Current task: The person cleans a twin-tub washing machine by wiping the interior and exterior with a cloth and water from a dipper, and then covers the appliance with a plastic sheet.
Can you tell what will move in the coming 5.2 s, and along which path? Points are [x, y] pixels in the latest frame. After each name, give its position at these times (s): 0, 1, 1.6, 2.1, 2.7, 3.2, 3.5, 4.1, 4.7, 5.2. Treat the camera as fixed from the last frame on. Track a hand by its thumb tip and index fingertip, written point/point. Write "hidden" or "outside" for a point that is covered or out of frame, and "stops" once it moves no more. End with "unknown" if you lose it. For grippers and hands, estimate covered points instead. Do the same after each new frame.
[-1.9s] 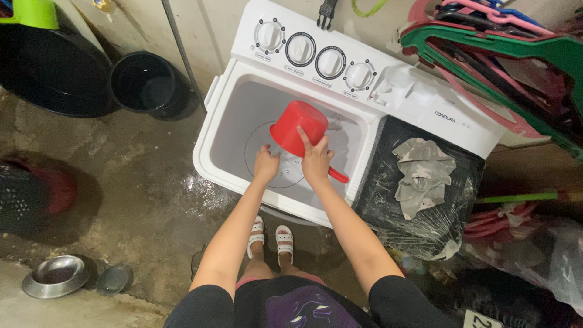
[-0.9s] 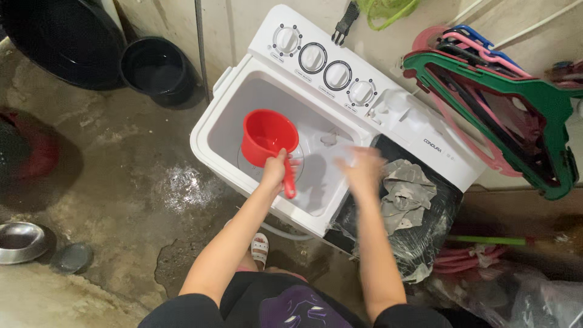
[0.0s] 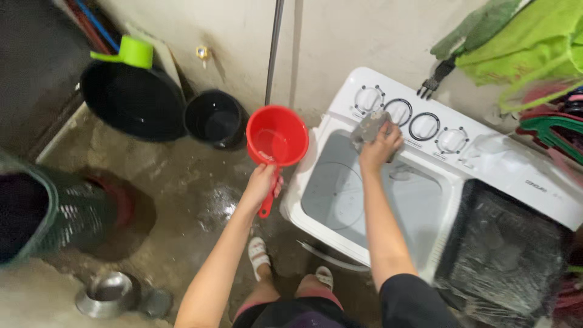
red plastic dipper: [277, 138] [278, 131] [271, 130] [275, 124] [279, 124] [280, 126] [284, 125] [287, 102] [276, 105] [262, 112]
grey cleaning cloth: [373, 130] [341, 102] [330, 94] [342, 119] [333, 99] [375, 140] [369, 144] [414, 153] [388, 148] [314, 134]
left hand: [273, 165]/[279, 170] [283, 155]/[285, 158] [285, 154]/[287, 158] [289, 153]/[289, 156] [291, 152]/[292, 156] [293, 155]/[292, 157] [298, 154]/[299, 157] [304, 132]/[304, 133] [291, 134]/[293, 136] [277, 140]/[281, 143]
right hand: [370, 139]/[383, 122] [340, 124]/[333, 94] [318, 111]/[312, 83] [331, 132]/[328, 107] [315, 106]/[335, 80] [371, 150]/[363, 129] [364, 153]/[360, 132] [397, 164]/[412, 139] [374, 156]/[369, 136] [311, 144]/[301, 132]

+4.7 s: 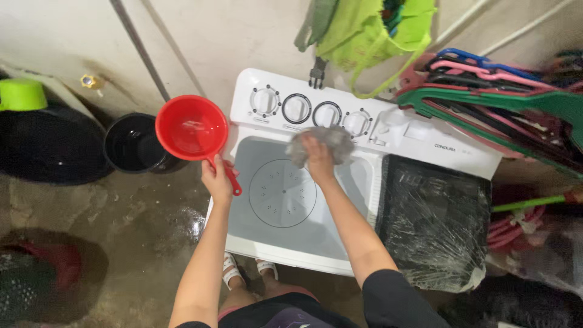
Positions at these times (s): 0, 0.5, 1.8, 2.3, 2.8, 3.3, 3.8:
red plastic dipper: [192, 130] [178, 142] [250, 143] [290, 159] [310, 188] [329, 193] [357, 196]
grey cleaning cloth: [321, 146] [243, 150] [361, 188] [415, 180] [418, 181] [414, 199] [449, 224]
left hand: [217, 156]/[220, 157] [202, 167]/[209, 168] [264, 178]/[267, 181] [294, 194]/[295, 197] [323, 223]/[321, 223] [355, 223]/[351, 224] [381, 230]/[374, 230]
right hand: [313, 155]/[303, 136] [245, 158]/[231, 148] [363, 182]/[366, 172] [373, 181]/[399, 159] [384, 171]/[402, 156] [391, 214]/[393, 190] [425, 242]/[425, 221]

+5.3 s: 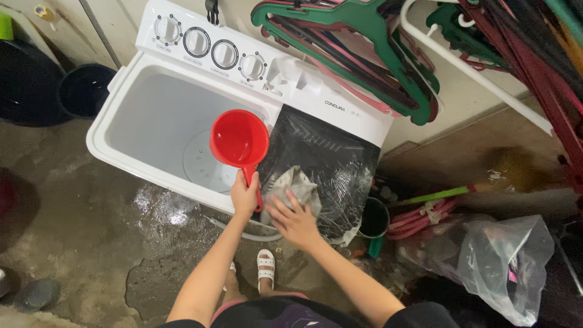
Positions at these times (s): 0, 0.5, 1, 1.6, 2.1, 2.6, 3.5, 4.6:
red plastic dipper: [240, 140] [243, 144] [239, 146] [123, 131] outside outside outside outside
grey cleaning cloth: [291, 193] [355, 169] [294, 173] [231, 141] [24, 112] outside outside outside
left hand: [256, 173]/[252, 175] [260, 174]/[256, 175] [259, 173]/[256, 175] [183, 167]/[186, 167] [82, 167]/[90, 170] [40, 133]/[52, 137] outside [35, 103]/[36, 95]
right hand: [275, 222]/[269, 206] [331, 178]/[332, 163] [286, 174]/[282, 165] [283, 128]/[268, 117] [83, 114]/[96, 100] [41, 123]/[37, 113] outside [40, 101]/[42, 98]

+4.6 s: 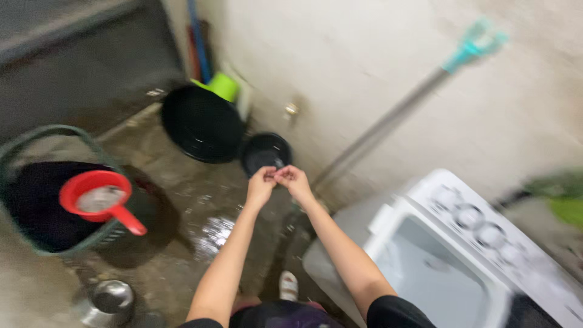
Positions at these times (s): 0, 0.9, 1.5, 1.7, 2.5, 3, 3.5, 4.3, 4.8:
left hand: [275, 179]/[273, 168] [388, 241]/[385, 228] [489, 312]/[485, 300] outside/[512, 324] outside outside outside outside outside
right hand: [276, 176]/[278, 173] [393, 248]/[390, 241] [493, 312]/[487, 303] outside/[512, 326] outside outside outside outside outside

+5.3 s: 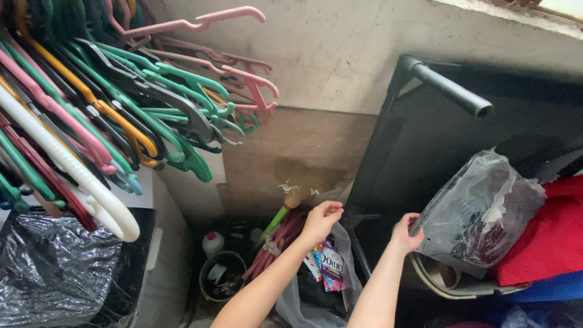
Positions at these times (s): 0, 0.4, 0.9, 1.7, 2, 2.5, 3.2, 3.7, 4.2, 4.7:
plastic-wrapped washer lid: [481, 212] [487, 211] [519, 180] [428, 195] [375, 190] [338, 195] [274, 220] [180, 223] [102, 237] [25, 280]
left hand: [338, 214]/[341, 205] [349, 210]/[351, 202] [382, 223]/[376, 195] [291, 188]/[303, 189] [228, 194]/[242, 188] [199, 226]/[210, 218] [110, 236]/[119, 230] outside/[4, 249] outside outside
right hand: [427, 226]/[428, 220] [426, 227]/[428, 223] [413, 238]/[414, 228] [298, 252]/[289, 247] [304, 257]/[306, 238] [295, 234]/[295, 228] [239, 245]/[238, 239] [160, 270]/[159, 266] [215, 208]/[202, 210] [151, 229]/[148, 223]

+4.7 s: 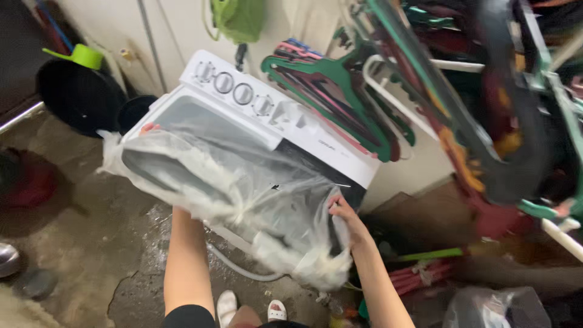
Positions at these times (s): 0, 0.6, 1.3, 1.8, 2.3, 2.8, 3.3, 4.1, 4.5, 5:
plastic-wrapped washer lid: [232, 196] [198, 153] [212, 141] [209, 141] [178, 143] [158, 138] [194, 146] [196, 143] [190, 138] [188, 109]
left hand: [171, 140]/[173, 127] [119, 146]/[116, 143] [161, 145]/[153, 156] [160, 145]/[126, 139] [190, 104]/[173, 71] [131, 100]/[119, 104] [143, 144]/[145, 161] [152, 149]/[154, 154] [140, 120]/[132, 122] [128, 150]/[91, 165]
right hand: [335, 211]/[331, 203] [269, 180]/[273, 175] [262, 163]/[278, 146] [259, 165]/[283, 149] [249, 137]/[253, 108] [219, 109]/[226, 80] [256, 142]/[270, 136] [268, 130]/[276, 124] [238, 148]/[239, 139] [213, 145]/[217, 140]

